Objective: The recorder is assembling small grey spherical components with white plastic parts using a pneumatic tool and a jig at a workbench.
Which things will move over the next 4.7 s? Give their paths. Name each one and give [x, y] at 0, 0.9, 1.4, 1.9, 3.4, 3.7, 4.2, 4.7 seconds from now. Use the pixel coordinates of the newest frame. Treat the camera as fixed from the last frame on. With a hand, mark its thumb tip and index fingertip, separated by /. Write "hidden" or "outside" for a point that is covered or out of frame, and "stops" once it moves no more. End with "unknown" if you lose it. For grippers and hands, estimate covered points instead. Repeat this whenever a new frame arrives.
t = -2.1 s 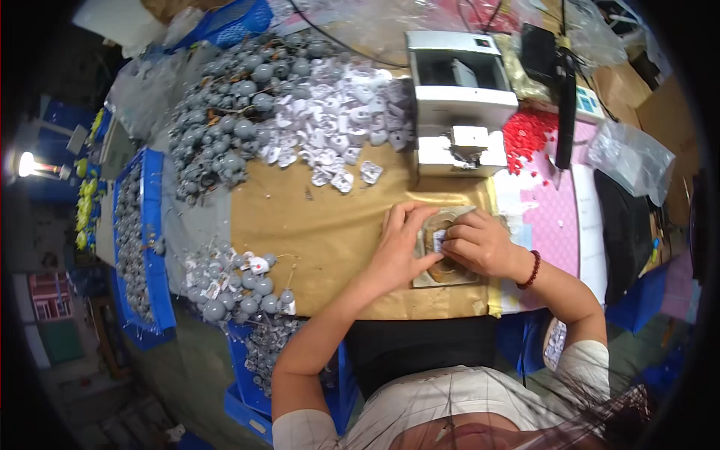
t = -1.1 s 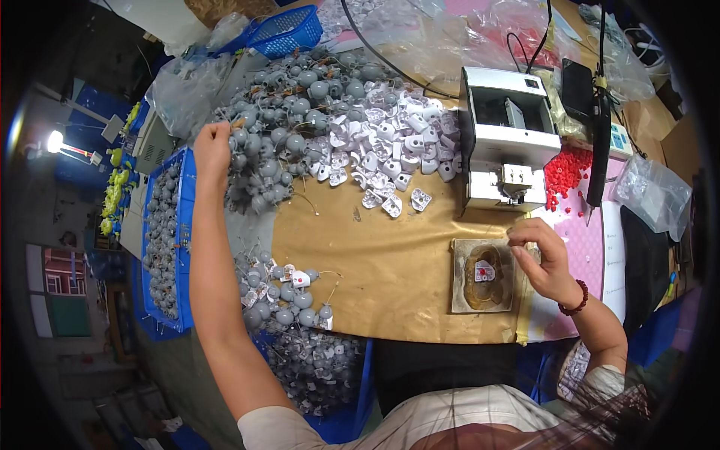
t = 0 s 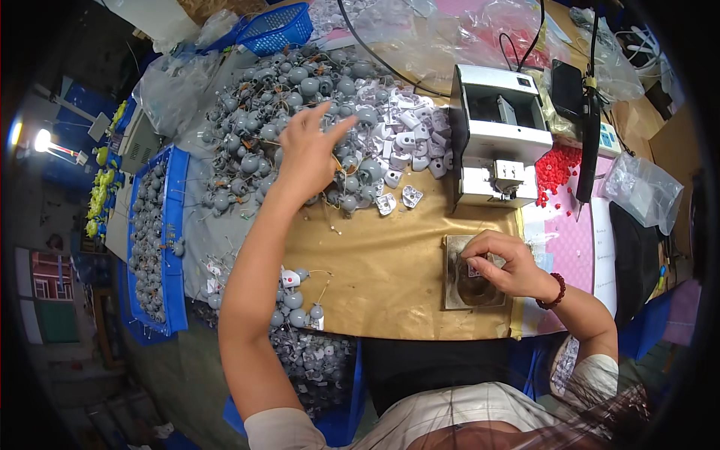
tangled bunch of grey balls: [354, 178] [340, 159] [341, 206] [385, 164] [343, 202] stops
wired grey ball assembly: hidden hidden hidden hidden [415, 226] [422, 293] [440, 301] [442, 291]
left hand: [325, 146]/[342, 127] [339, 98]/[315, 104] [338, 150]/[331, 154] [350, 188]/[351, 186] [424, 242]/[398, 190] [446, 296]/[440, 268] [452, 296]/[447, 284] [456, 300]/[459, 291]
right hand: [472, 264]/[467, 259] [488, 267]/[484, 262] [485, 267]/[481, 263] [487, 267]/[482, 262] [446, 269]/[401, 269] [495, 282]/[474, 265] [486, 285]/[480, 276] [488, 287]/[478, 270]

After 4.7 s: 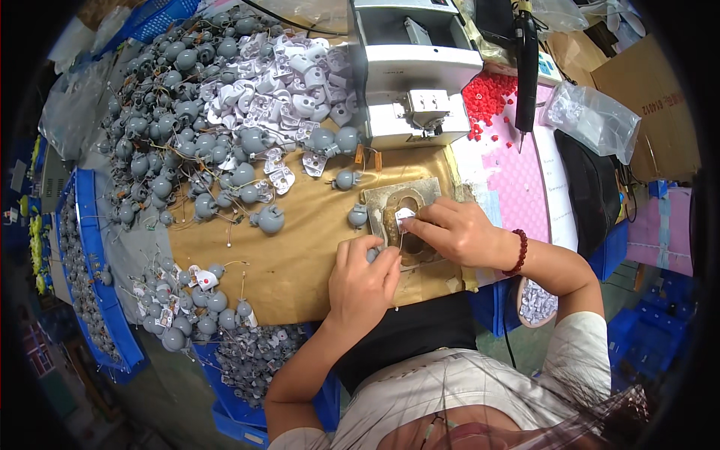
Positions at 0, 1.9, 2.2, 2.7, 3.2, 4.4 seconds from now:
black electric screwdriver: [526, 77] [526, 77] [526, 77] [563, 74] [499, 32] [529, 191]
wired grey ball assembly: [374, 256] [405, 209] [406, 208] [405, 208] [402, 206] hidden
left hand: [392, 263]/[394, 253] [401, 241]/[404, 220] [403, 232]/[405, 207] [401, 230]/[400, 208] stops
right hand: [428, 241]/[411, 224] [412, 219]/[409, 182] [447, 173]/[454, 135] [543, 78]/[571, 62] [438, 41]/[447, 29] [422, 213]/[455, 141]

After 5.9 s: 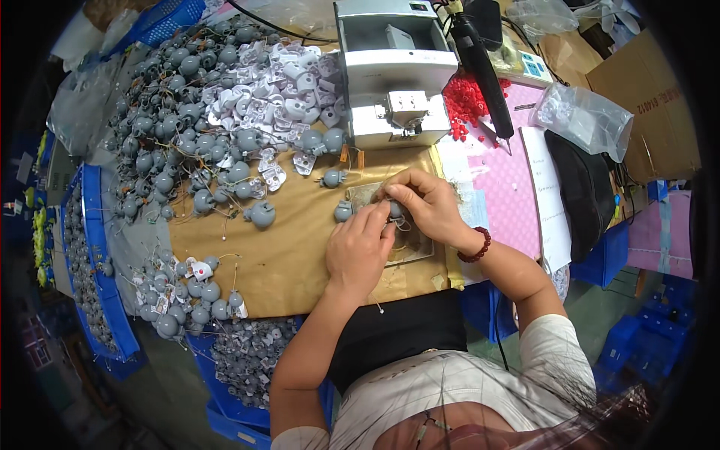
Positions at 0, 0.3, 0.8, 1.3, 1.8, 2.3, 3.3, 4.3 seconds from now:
wired grey ball assembly: [394, 210] [398, 209] [159, 288] hidden hidden hidden hidden hidden
wired grey ball assembly: hidden hidden hidden [334, 142] [334, 142] [334, 142] [324, 157] [262, 199]
small red plastic piece: hidden hidden hidden hidden hidden [425, 202] [390, 220] [388, 222]
left hand: [389, 228]/[386, 209] [394, 227]/[390, 206] [168, 301]/[150, 286] [331, 205]/[325, 180] [303, 174]/[299, 159] [388, 236]/[393, 228] [328, 170]/[327, 141] [284, 194]/[264, 176]
right hand: [391, 188]/[386, 188] [392, 159]/[386, 164] [498, 149]/[495, 138] [501, 153]/[495, 144] [477, 169]/[472, 163] [427, 209]/[429, 203] [398, 226]/[390, 201] [309, 167]/[299, 155]

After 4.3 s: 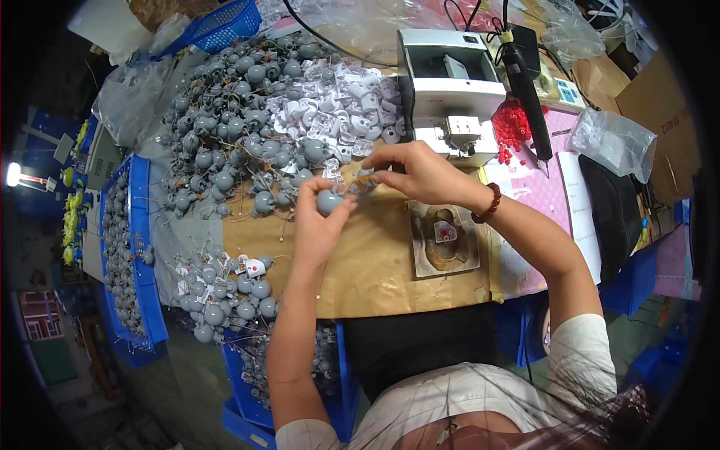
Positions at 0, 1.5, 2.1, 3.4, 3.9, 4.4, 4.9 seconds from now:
wired grey ball assembly: [328, 202] [344, 202] [314, 172] hidden hidden hidden [483, 198]
wired grey ball assembly: hidden [343, 144] [367, 176] stops
left hand: [347, 201]/[330, 183] [357, 201]/[360, 194] [343, 160]/[341, 157] [434, 248]/[434, 231] [434, 246]/[431, 223] [432, 248]/[441, 230] [431, 252]/[441, 232]
right hand: [375, 178]/[366, 166] [359, 185]/[332, 175] [383, 178]/[354, 148] [459, 255]/[452, 242] [457, 254]/[452, 241] [500, 229]/[487, 202] [479, 212]/[474, 193]

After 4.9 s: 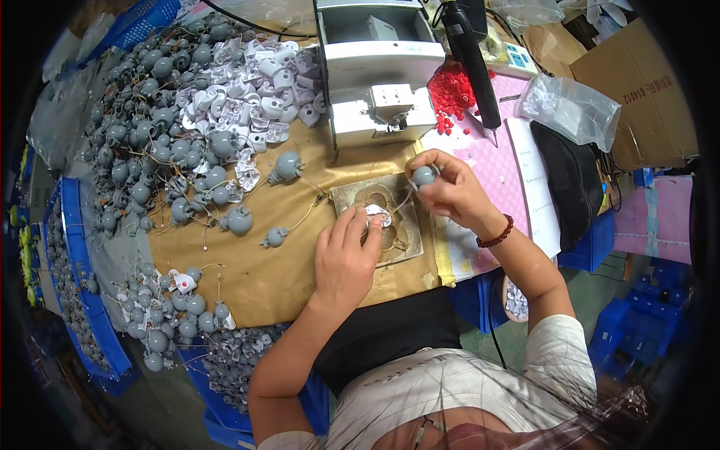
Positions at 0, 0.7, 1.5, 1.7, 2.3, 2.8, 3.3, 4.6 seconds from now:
black electric screwdriver: [472, 67] [472, 67] [538, 55] [506, 41] [448, 88] [473, 125] [485, 152] [481, 194]
wired grey ball assembly: [423, 178] [380, 202] [378, 203] [378, 201] [379, 202] hidden hidden hidden
left hand: [368, 242]/[377, 219] [372, 236]/[373, 218] [376, 225]/[372, 205] stops
right hand: [420, 194]/[412, 172] [378, 219]/[388, 184] [485, 63]/[504, 35] [448, 37]/[459, 9] [369, 160]/[382, 116] [373, 196]/[385, 170] [377, 206]/[389, 111] [383, 220]/[386, 177]

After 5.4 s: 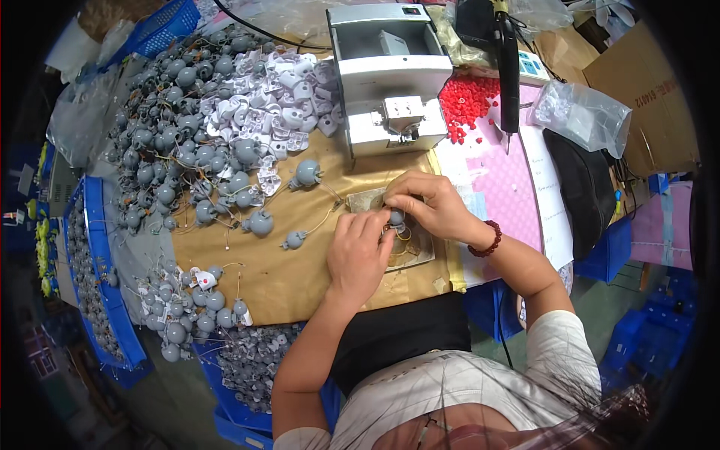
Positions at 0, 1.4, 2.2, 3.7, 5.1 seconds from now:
wired grey ball assembly: [307, 172] [307, 172] [307, 172] [307, 213] [369, 259]
white plastic shell: hidden hidden [297, 142] [391, 223] [387, 221]
small red plastic piece: hidden hidden [473, 139] [390, 224] hidden
left hand: [390, 234]/[385, 216] [289, 224]/[281, 209] [289, 153]/[297, 137] [318, 224]/[309, 191] [374, 264]/[367, 244]
right hand: [392, 199]/[385, 189] [490, 147]/[484, 136] [475, 147]/[472, 144] [397, 242]/[389, 212] [409, 245]/[391, 221]

